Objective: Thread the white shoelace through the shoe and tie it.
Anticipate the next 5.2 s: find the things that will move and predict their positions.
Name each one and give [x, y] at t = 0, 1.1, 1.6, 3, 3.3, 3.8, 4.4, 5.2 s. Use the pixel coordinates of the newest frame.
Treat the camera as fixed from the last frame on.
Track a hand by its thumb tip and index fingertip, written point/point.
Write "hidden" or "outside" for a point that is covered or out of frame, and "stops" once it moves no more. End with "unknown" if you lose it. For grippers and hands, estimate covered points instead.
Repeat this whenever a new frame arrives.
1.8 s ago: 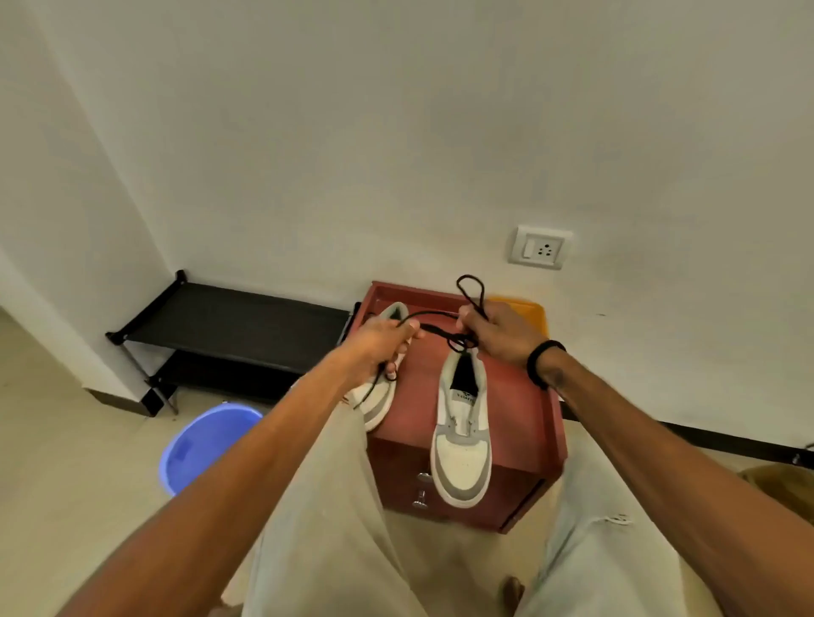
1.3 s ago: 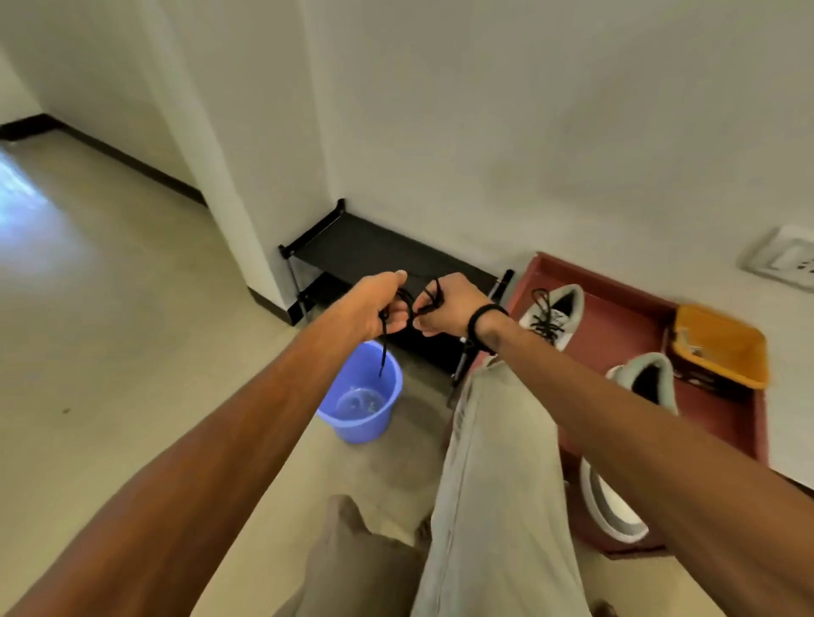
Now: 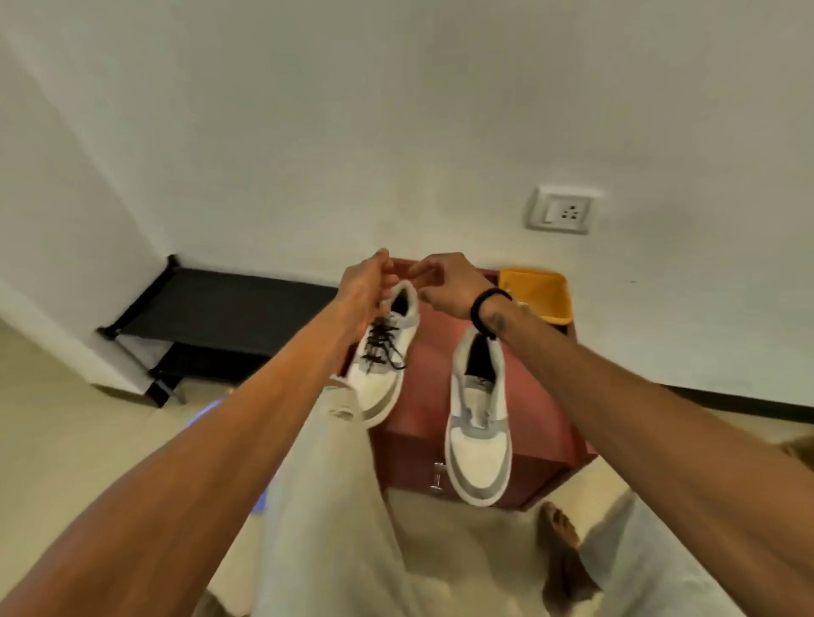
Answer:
white shoelace: hidden [531, 317] [540, 281] [593, 235] [561, 223] [563, 254] [545, 345] [549, 379]
left hand: [386, 252]/[399, 268] [496, 281]/[490, 281] [526, 280]/[521, 277] [583, 207]/[569, 222] [565, 140]/[567, 147] [575, 207]/[572, 210] [492, 295]/[508, 289] [494, 410]/[496, 409]
right hand: [426, 295]/[412, 278] [544, 309]/[542, 307] [549, 279]/[552, 274] [625, 271]/[624, 267] [604, 327]/[596, 306] [563, 256]/[553, 258] [568, 343]/[568, 307] [522, 421]/[520, 421]

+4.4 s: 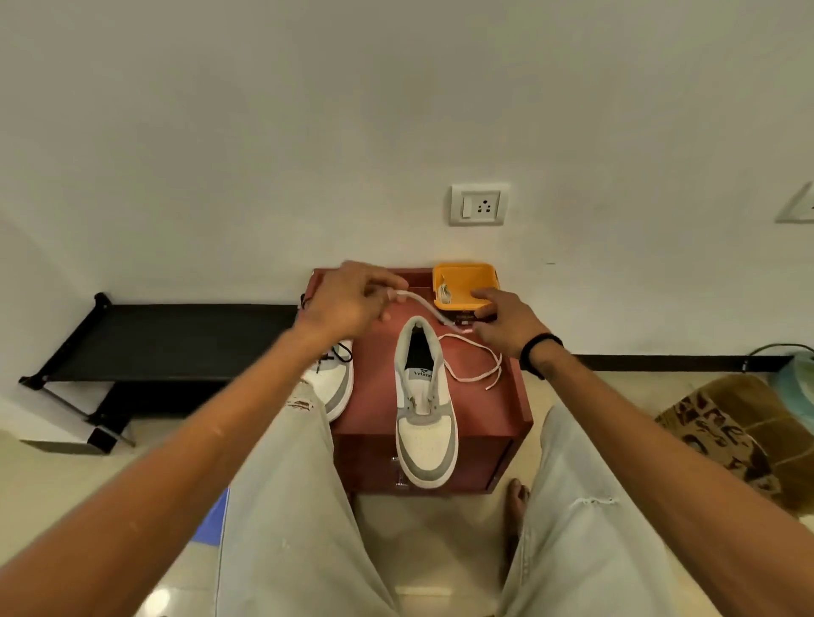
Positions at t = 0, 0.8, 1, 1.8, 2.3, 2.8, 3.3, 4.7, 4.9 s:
white shoelace: [452, 331] [468, 363] [466, 361] [464, 365] [461, 361] [457, 359] [458, 359] stops
left hand: [390, 292]/[405, 284] [421, 402]/[425, 400] [425, 405]/[427, 402] [426, 409]/[426, 407] [410, 381]/[411, 381] [401, 383]/[404, 386] [407, 389]/[409, 391] [404, 408]/[401, 407] [381, 384]/[384, 386]
right hand: [476, 326]/[472, 294] [450, 406]/[449, 407] [449, 405]/[450, 408] [443, 408]/[441, 405] [419, 420]/[430, 388] [415, 392]/[413, 388] [414, 391]/[414, 392] [417, 409]/[411, 420] [412, 412]/[411, 416]

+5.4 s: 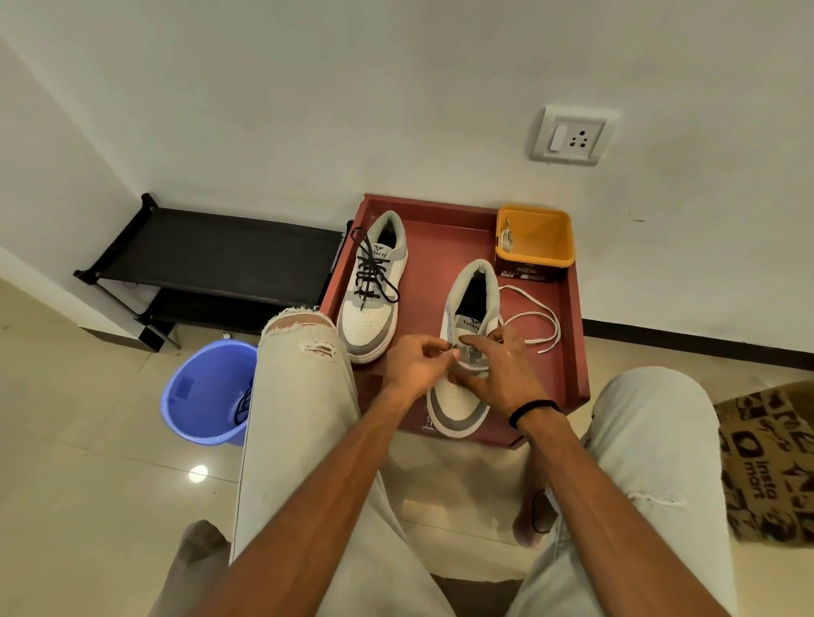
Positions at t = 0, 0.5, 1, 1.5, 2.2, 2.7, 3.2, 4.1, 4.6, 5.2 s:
white shoelace: [524, 319] [525, 321] [429, 317] [407, 311] [424, 268] [475, 216] [529, 227] [480, 228] [451, 229] [487, 327]
left hand: [458, 349]/[450, 346] [451, 351]/[449, 345] [392, 264]/[395, 264] [292, 173]/[296, 172] [383, 43]/[375, 26] outside [596, 79]/[589, 71] [504, 28]/[507, 36] [433, 24]/[437, 28] [472, 268]/[494, 329]
right hand: [449, 375]/[464, 342] [449, 378]/[462, 344] [451, 378]/[460, 353] [452, 377]/[462, 361] [522, 210]/[518, 214] [592, 76]/[576, 69] outside/[599, 22] [455, 378]/[466, 343] [463, 326]/[471, 342] [502, 300]/[495, 293]

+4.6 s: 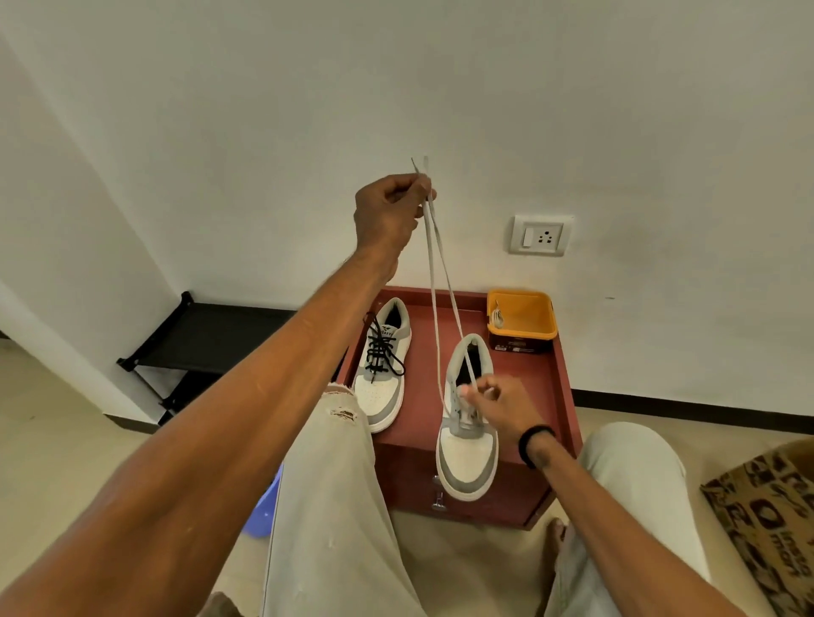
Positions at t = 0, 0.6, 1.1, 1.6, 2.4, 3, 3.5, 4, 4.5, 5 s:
white shoelace: [444, 312] [480, 391] [495, 399] [497, 422] [454, 409] [465, 418] [456, 421] stops
left hand: [422, 182]/[425, 183] [463, 342]/[486, 393] [443, 389]/[448, 391] [454, 418]/[444, 398] [461, 412]/[451, 402] [462, 411]/[455, 411] [454, 413]/[451, 409] [452, 414]/[450, 412] stops
right hand: [461, 393]/[469, 407] [490, 368]/[484, 362] [541, 394]/[534, 391] [529, 412]/[517, 411] [458, 410]/[455, 405] [473, 409]/[470, 403] [465, 412]/[461, 412] [463, 410]/[457, 411] [461, 412]/[455, 416] [459, 414]/[453, 419]

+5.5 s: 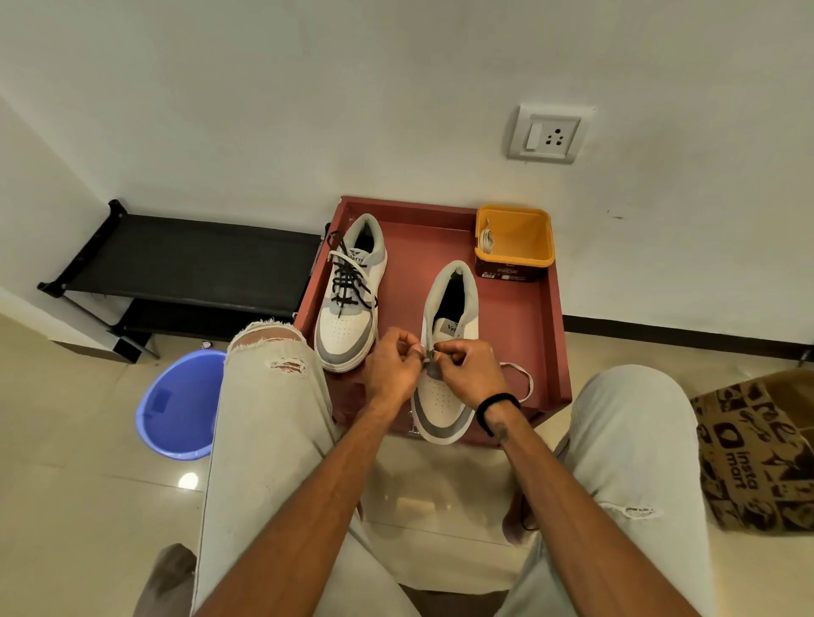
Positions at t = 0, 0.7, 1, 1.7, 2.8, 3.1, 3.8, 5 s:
white shoelace: [427, 356] [398, 337] [427, 357] [430, 357] [401, 341] [422, 357] [427, 355] [471, 338]
left hand: [417, 348]/[417, 346] [350, 269]/[350, 269] [427, 349]/[425, 337] [424, 350]/[420, 328] [379, 337]/[372, 323] [424, 381]/[419, 312] [418, 355]/[413, 319] [506, 272]/[512, 237]
right hand: [439, 354]/[435, 347] [436, 382]/[450, 328] [434, 381]/[448, 330] [443, 386]/[456, 343] [445, 387]/[459, 344] [443, 380]/[455, 332] [427, 375]/[431, 353] [513, 286]/[511, 289]

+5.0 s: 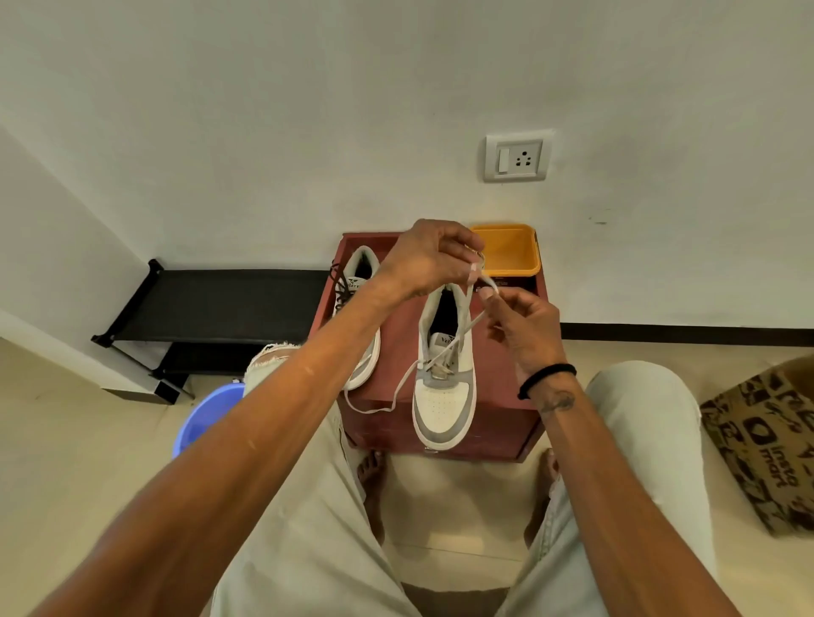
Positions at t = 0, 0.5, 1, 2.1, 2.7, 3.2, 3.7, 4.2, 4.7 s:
white shoelace: [452, 343] [486, 341] [480, 347] [445, 344] [437, 358] [422, 361] [444, 377] [448, 377] [449, 372]
left hand: [474, 281]/[477, 250] [437, 365]/[449, 351] [436, 367]/[435, 367] [424, 353]/[427, 381] [390, 328]/[390, 353] [434, 337]/[435, 331] [436, 352]/[435, 345] [436, 373]/[442, 357] [447, 362]/[449, 356]
right hand: [484, 293]/[484, 296] [573, 295]/[561, 303] [597, 310]/[571, 311] [475, 321]/[480, 318] [522, 318]/[536, 319] [423, 357]/[438, 358] [466, 367]/[468, 358] [461, 370]/[461, 361] [458, 368]/[456, 363]

